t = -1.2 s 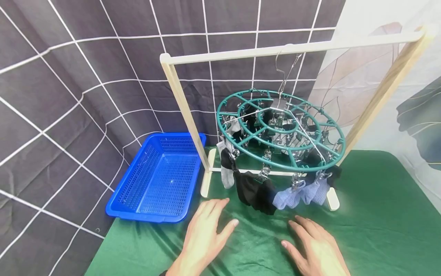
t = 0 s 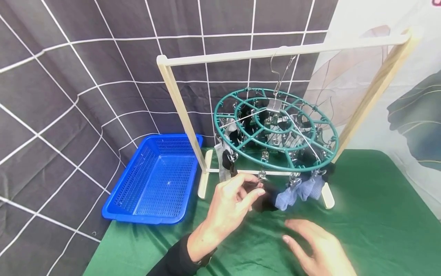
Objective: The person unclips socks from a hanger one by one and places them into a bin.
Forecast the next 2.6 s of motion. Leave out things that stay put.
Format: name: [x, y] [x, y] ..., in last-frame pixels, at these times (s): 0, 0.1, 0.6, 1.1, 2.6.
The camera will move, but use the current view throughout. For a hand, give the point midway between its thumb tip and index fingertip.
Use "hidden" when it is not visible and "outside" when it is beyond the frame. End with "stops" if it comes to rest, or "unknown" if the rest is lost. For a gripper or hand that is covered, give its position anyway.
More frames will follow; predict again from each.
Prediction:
black sock: [264, 198] [264, 198] [261, 205] [263, 207] [165, 196]
left hand: [265, 188] [264, 189] [266, 192] [268, 194] [158, 168]
right hand: [285, 231] [287, 229] [268, 182] stops

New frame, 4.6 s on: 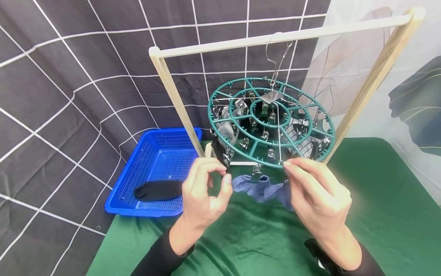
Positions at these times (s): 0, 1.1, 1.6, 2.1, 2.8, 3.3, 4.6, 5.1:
light blue sock: [255, 187] [255, 189] [255, 193] [254, 198] [156, 177] [157, 181] [163, 175] [163, 175]
left hand: [230, 170] [255, 181] [258, 185] [256, 190] [152, 172] [148, 169] [253, 152] [236, 145]
right hand: [292, 166] [274, 178] [259, 174] [264, 173] [262, 173] [264, 171] [261, 175] [292, 164]

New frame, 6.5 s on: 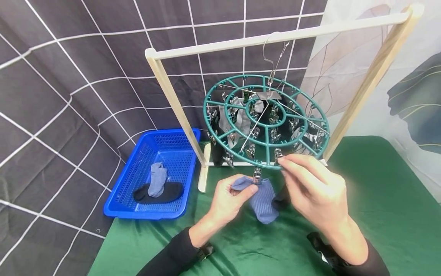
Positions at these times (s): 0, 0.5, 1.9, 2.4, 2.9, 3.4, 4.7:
light blue sock: [260, 197] [254, 201] [173, 169] [155, 184] stops
left hand: [259, 185] [258, 189] [169, 162] [150, 175] [159, 157] [238, 158] [228, 150]
right hand: [286, 165] [263, 179] [264, 178] [264, 180] [262, 180] [259, 181] [279, 176]

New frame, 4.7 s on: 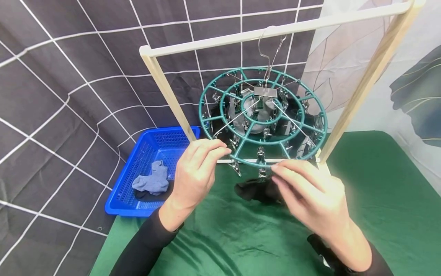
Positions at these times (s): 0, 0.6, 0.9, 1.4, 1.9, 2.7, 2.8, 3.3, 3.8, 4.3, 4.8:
black sock: [260, 190] [260, 190] [260, 190] [258, 189] [253, 194] [251, 199] [252, 202] [252, 207] [221, 198] [163, 181] [160, 193]
left hand: [225, 148] [224, 153] [229, 184] [254, 182] [252, 182] [255, 187] [255, 188] [255, 190] [218, 179] [150, 165] [180, 152]
right hand: [276, 174] [277, 167] [275, 169] [273, 170] [265, 178] [256, 176] stops

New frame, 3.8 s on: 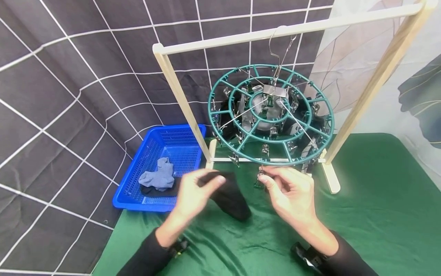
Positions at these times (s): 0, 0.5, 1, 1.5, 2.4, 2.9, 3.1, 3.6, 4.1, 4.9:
black sock: [227, 194] [170, 177] [169, 186] stops
black sock: hidden hidden hidden hidden [270, 189] [270, 189] [270, 189] [270, 189] [266, 192] [263, 205]
left hand: [224, 176] [157, 161] [188, 148] [272, 164] [256, 159] [248, 156] [247, 158] [248, 201] [265, 185] [262, 186]
right hand: [264, 175] [263, 175] [265, 174] [263, 175] [263, 178] [285, 165] [282, 166] [280, 165] [276, 167] [262, 181]

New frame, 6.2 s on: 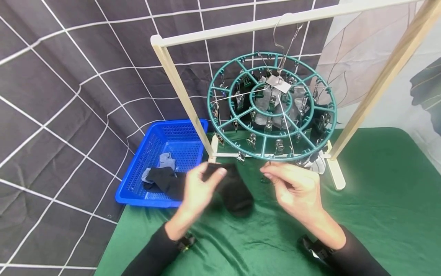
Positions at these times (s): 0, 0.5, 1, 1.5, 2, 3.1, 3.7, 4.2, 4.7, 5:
black sock: [232, 189] [172, 170] [166, 178] [173, 186] stops
gray and black striped sock: [316, 164] [316, 164] [316, 164] [316, 164] [316, 164] [316, 164] [316, 164] [275, 190] [271, 197] [272, 202]
left hand: [226, 169] [157, 158] [150, 160] [211, 156] [276, 155] [249, 149] [256, 206] [273, 183] stops
right hand: [269, 172] [268, 172] [267, 173] [266, 175] [267, 177] [316, 147] [306, 151] [301, 152] [288, 170] [273, 172]

